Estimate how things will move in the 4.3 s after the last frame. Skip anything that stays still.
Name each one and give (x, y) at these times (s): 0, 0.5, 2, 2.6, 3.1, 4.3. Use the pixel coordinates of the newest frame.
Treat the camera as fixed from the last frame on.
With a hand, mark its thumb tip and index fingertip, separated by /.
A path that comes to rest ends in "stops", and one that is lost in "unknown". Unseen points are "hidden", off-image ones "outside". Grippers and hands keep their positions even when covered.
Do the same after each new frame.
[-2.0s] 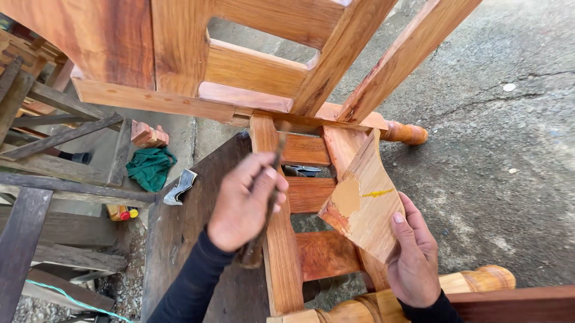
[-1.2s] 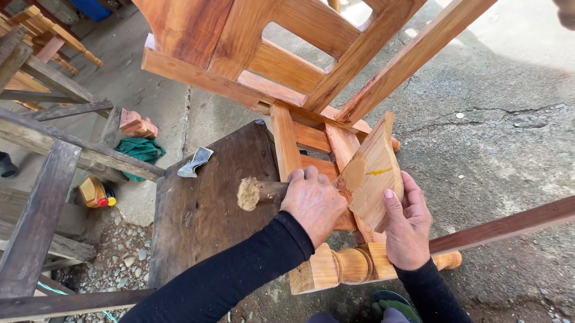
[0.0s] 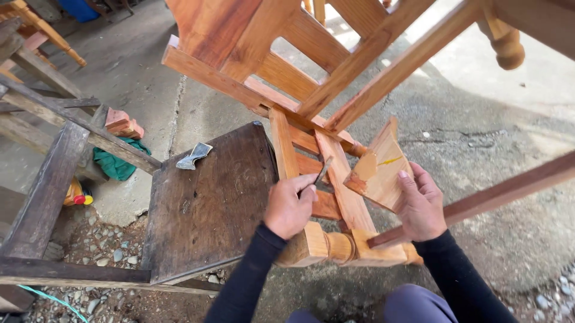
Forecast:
chisel with dark wooden handle: (301, 196) (331, 205) (333, 140) stops
wooden offcut palette with putty: (381, 169) (398, 152) (406, 151) stops
left hand: (312, 188)/(320, 176) (318, 180)/(314, 167) (320, 137)/(306, 135) stops
right hand: (405, 174)/(403, 161) (432, 155)/(424, 141) (443, 154)/(430, 141) stops

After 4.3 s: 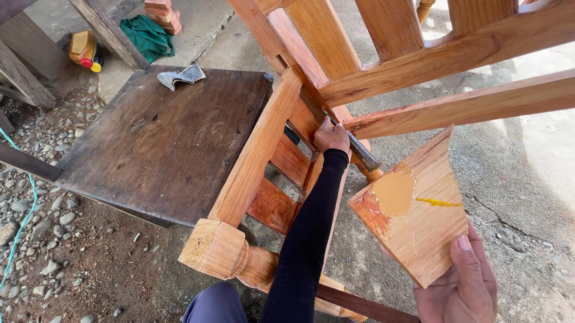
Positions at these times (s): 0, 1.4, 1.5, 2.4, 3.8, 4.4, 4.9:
chisel with dark wooden handle: (351, 141) (349, 150) (349, 150) (343, 149) (346, 133) (349, 136) (342, 152)
wooden offcut palette with putty: (414, 207) (414, 206) (413, 205) (410, 205) (404, 208) stops
right hand: (463, 241)/(454, 214) (463, 240)/(454, 211) (461, 240)/(453, 212) (459, 239)/(450, 213) (452, 241)/(445, 215) stops

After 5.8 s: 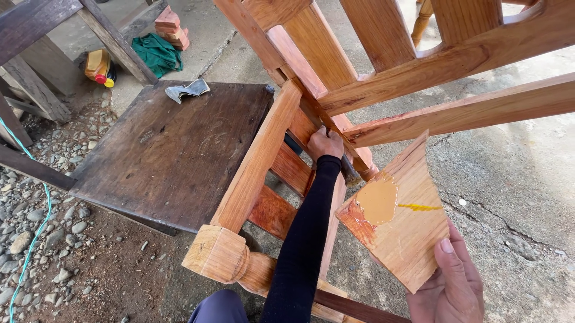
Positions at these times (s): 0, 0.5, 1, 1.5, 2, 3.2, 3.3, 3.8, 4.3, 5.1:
chisel with dark wooden handle: (341, 157) (342, 159) (336, 157) (339, 162) (339, 160) (332, 151) (332, 152) (332, 151) (331, 157) (337, 122)
wooden offcut palette with putty: (397, 212) (398, 211) (397, 212) (398, 213) (397, 212) (396, 211) (396, 211) (395, 211) (393, 205) (401, 195)
left hand: (331, 130)/(322, 128) (336, 131)/(328, 128) (331, 129)/(323, 126) (336, 134)/(330, 135) (334, 131)/(325, 129) (327, 124)/(319, 117) (330, 125)/(323, 119) (326, 124)/(316, 119) (328, 126)/(325, 120) (375, 114)/(385, 105)
right hand: (445, 242)/(436, 215) (446, 242)/(438, 215) (446, 243)/(437, 217) (446, 243)/(436, 216) (445, 242)/(436, 216) (444, 242)/(435, 216) (446, 241)/(435, 215) (446, 242)/(436, 217) (438, 234)/(432, 208) (437, 221)/(432, 195)

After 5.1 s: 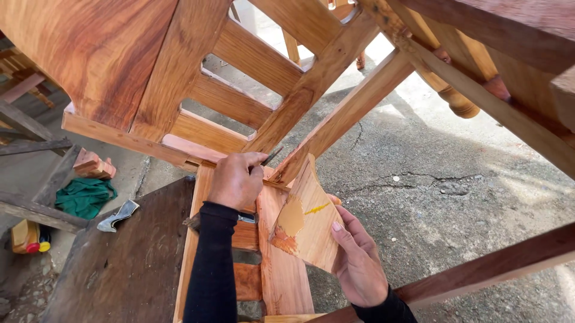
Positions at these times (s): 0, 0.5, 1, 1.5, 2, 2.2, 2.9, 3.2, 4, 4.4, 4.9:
chisel with dark wooden handle: (234, 187) (220, 246) (218, 270) (209, 277) (210, 286) (206, 289) (261, 155) (306, 112) (330, 67) stops
wooden offcut palette with putty: (306, 218) (315, 212) (322, 227) (314, 249) (312, 266) (321, 267) (332, 251) (333, 254) (330, 249) stops
left hand: (258, 167)/(263, 155) (263, 234)/(268, 226) (272, 268)/(266, 274) (264, 283)/(262, 287) (268, 300)/(264, 300) (253, 312)/(256, 306) (286, 148)/(295, 128) (332, 97)/(332, 78) (345, 65)/(354, 36) (347, 55)/(353, 34) (347, 53)/(354, 33)
right hand: (337, 226)/(331, 204) (350, 223)/(342, 204) (349, 240)/(347, 218) (340, 271)/(345, 240) (327, 290)/(341, 257) (336, 291)/(347, 260) (358, 266)/(355, 245) (359, 268)/(359, 251) (352, 268)/(361, 254) stops

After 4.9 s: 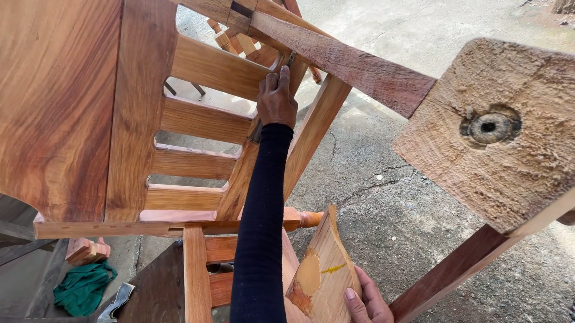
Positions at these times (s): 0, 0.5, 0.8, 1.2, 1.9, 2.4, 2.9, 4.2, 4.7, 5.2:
chisel with dark wooden handle: (272, 100) (271, 100) (271, 99) (273, 107) (270, 100) (262, 96) (266, 96) (239, 313) (251, 299) (252, 297)
wooden offcut palette with putty: (324, 273) (324, 273) (323, 272) (323, 272) (324, 271) (325, 270) (326, 270) (333, 282) stops
left hand: (284, 85)/(284, 66) (286, 91)/(284, 66) (286, 88)/(284, 66) (287, 95)/(284, 74) (289, 89)/(287, 66) (284, 83)/(279, 64) (289, 82)/(288, 65) (293, 314)/(290, 309) (297, 311)/(295, 317) (300, 313)/(297, 318)
right hand: (350, 286)/(356, 269) (350, 287)/(356, 268) (350, 287)/(355, 269) (348, 286)/(353, 268) (349, 285)/(354, 268) (351, 285)/(355, 267) (351, 284)/(355, 265) (361, 301)/(358, 276) stops

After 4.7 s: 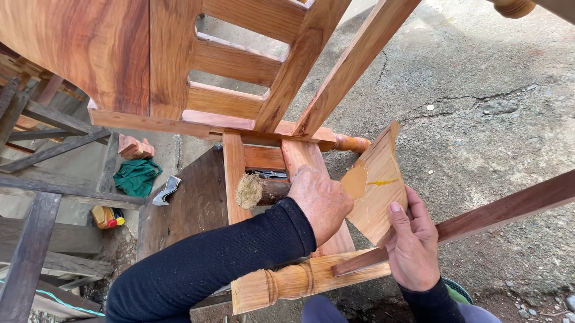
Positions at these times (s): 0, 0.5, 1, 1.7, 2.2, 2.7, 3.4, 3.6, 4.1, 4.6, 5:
chisel with dark wooden handle: (287, 191) (289, 189) (298, 193) (326, 97) outside outside outside outside outside outside (326, 10)
wooden offcut palette with putty: (371, 188) (370, 186) (370, 185) (359, 190) (360, 187) (353, 190) stops
left hand: (332, 206)/(329, 212) (336, 208)/(331, 212) (341, 214)/(338, 217) (350, 90)/(368, 77) outside outside outside outside outside outside outside
right hand: (398, 205)/(396, 185) (397, 203)/(396, 183) (392, 203)/(396, 182) (381, 203)/(382, 188) (382, 199)/(385, 185) (376, 203)/(382, 189) stops

